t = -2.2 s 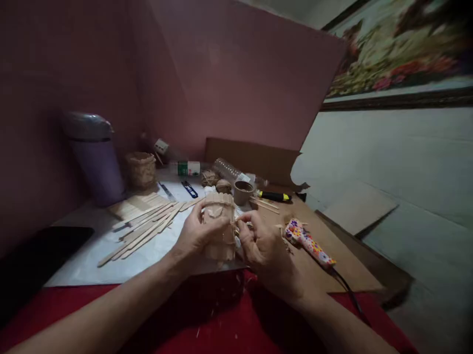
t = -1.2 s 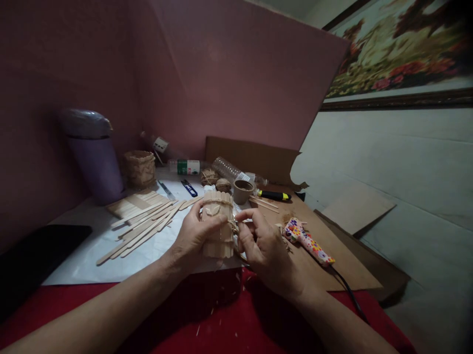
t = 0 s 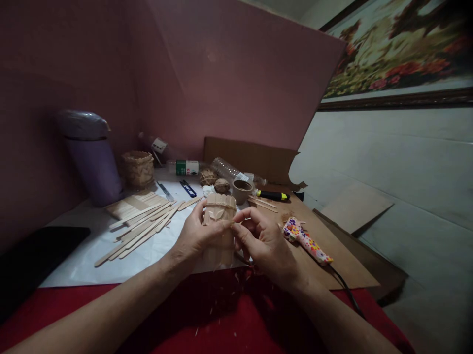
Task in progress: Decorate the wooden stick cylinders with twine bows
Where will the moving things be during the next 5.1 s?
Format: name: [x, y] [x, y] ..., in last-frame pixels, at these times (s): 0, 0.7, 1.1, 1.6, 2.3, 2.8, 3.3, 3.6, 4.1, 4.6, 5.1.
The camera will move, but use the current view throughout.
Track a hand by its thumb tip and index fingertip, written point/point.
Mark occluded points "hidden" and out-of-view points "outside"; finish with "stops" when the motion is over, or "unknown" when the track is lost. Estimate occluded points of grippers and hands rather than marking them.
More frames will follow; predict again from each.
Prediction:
left hand: [233, 219]/[221, 201] [230, 218]/[219, 205] [230, 218]/[220, 206] [230, 217]/[220, 205] [232, 218]/[212, 196] [230, 218]/[215, 198] stops
right hand: [233, 223]/[232, 228] [237, 227]/[234, 232] [238, 233]/[234, 237] [237, 233]/[231, 233] [229, 221]/[237, 232] [231, 222]/[236, 224] [231, 224]/[233, 229] [236, 223]/[235, 229] [238, 229]/[233, 229] [234, 223]/[240, 231] [231, 231]/[236, 237]

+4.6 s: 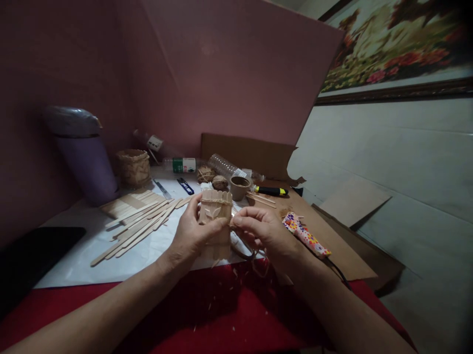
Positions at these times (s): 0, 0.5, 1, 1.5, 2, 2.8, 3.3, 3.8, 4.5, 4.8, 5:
wooden stick cylinder with twine bow: [215, 224] [215, 224] [216, 225] [215, 224] [214, 223] [216, 223] [216, 222] [215, 221] [219, 210] [224, 207] [225, 207]
left hand: [230, 216]/[215, 197] [228, 218]/[213, 196] [228, 216]/[215, 196] [228, 214]/[214, 197] [226, 213]/[212, 196] [224, 211]/[216, 200] [214, 201]/[226, 209] [211, 202]/[225, 207] [210, 209]/[215, 183] [228, 213]/[204, 179] [232, 214]/[202, 179]
right hand: [230, 219]/[237, 227] [228, 227]/[233, 233] [236, 229]/[236, 233] [235, 227]/[234, 226] [230, 222]/[232, 225] [237, 223]/[233, 228] [237, 222]/[229, 224] [239, 224]/[228, 225] [245, 213]/[235, 211] [248, 211]/[242, 210] [246, 214]/[244, 211]

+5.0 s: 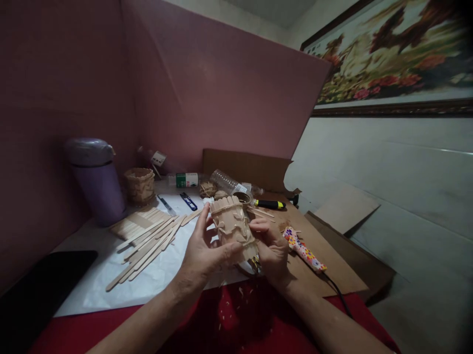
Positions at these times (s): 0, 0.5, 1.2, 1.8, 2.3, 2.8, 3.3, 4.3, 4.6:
wooden stick cylinder with twine bow: [233, 230] [231, 230] [231, 230] [227, 237] [226, 239] stops
left hand: [243, 242]/[210, 201] [242, 245]/[206, 202] [234, 234]/[229, 210] [231, 226]/[227, 219] [233, 231]/[226, 226] [234, 231]/[226, 226] stops
right hand: [251, 235]/[250, 233] [242, 236]/[244, 234] [249, 234]/[241, 229] [243, 246]/[232, 238] [243, 247]/[234, 241] [243, 244]/[237, 241] [242, 242]/[238, 247] [242, 245]/[237, 241] [242, 246]/[237, 241]

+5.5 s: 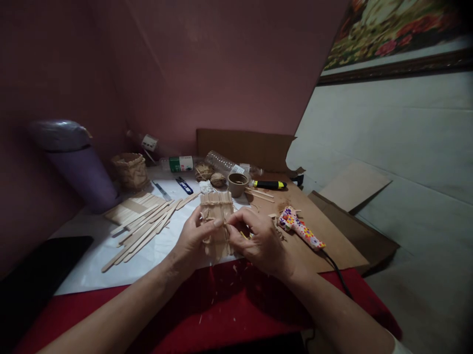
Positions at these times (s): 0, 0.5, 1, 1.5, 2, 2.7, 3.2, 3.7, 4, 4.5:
wooden stick cylinder with twine bow: [217, 224] [216, 222] [215, 222] [213, 221] [212, 220] [209, 219] [207, 218] [204, 216] [200, 215] [201, 210]
left hand: [226, 218]/[220, 204] [224, 216]/[220, 206] [221, 216]/[217, 205] [220, 216]/[216, 204] [220, 216]/[212, 203] [217, 213]/[209, 203] [216, 213]/[205, 201] [218, 214]/[200, 198] [209, 206]/[196, 199] [209, 206]/[202, 201]
right hand: [230, 225]/[228, 229] [232, 224]/[227, 225] [230, 227]/[226, 228] [229, 227]/[225, 229] [229, 230]/[226, 231] [226, 230]/[224, 232] [227, 229]/[223, 231] [227, 229]/[223, 233] [228, 227]/[224, 231] [217, 245]/[210, 248]

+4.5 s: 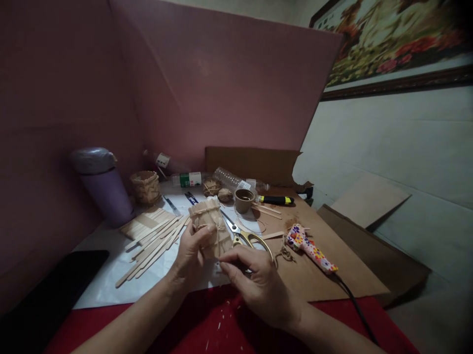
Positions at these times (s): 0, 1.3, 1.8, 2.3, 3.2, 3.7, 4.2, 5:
wooden stick cylinder with twine bow: [211, 228] [215, 233] [206, 223] [214, 243] [210, 258] [203, 221] stops
gold-handled scissors: [245, 239] [245, 239] [245, 239] [245, 239] [249, 239] [277, 254] [254, 315] [240, 306]
left hand: [218, 224]/[211, 218] [219, 229]/[218, 222] [211, 222]/[205, 215] [205, 242]/[208, 242] [195, 254]/[225, 240] [201, 221]/[207, 214] [204, 217]/[200, 207] [207, 222]/[201, 207]
right hand: [225, 265]/[218, 268] [232, 251]/[228, 254] [295, 217]/[293, 224] [255, 268]/[253, 280] [251, 242]/[244, 226] [277, 269]/[276, 261] [321, 336]/[253, 329] outside/[239, 316]

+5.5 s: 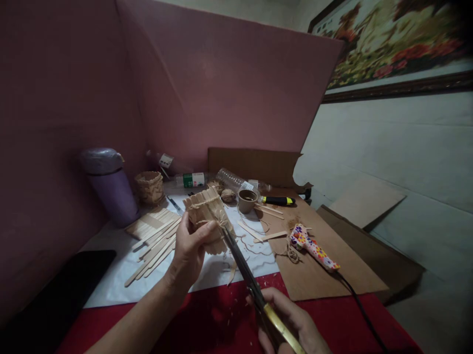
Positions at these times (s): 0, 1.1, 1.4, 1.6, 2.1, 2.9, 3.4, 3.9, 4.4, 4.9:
wooden stick cylinder with twine bow: [211, 220] [212, 222] [212, 223] [212, 223] [212, 223] [212, 224] [208, 218] [227, 234] stops
gold-handled scissors: hidden [255, 292] [254, 292] [255, 292] [253, 293] [254, 290] [256, 273] [259, 288] stops
left hand: [216, 220]/[208, 207] [219, 222]/[209, 211] [220, 223]/[209, 211] [220, 224]/[209, 211] [219, 225]/[209, 212] [219, 223]/[209, 211] [209, 217]/[207, 203] [235, 235]/[227, 214] stops

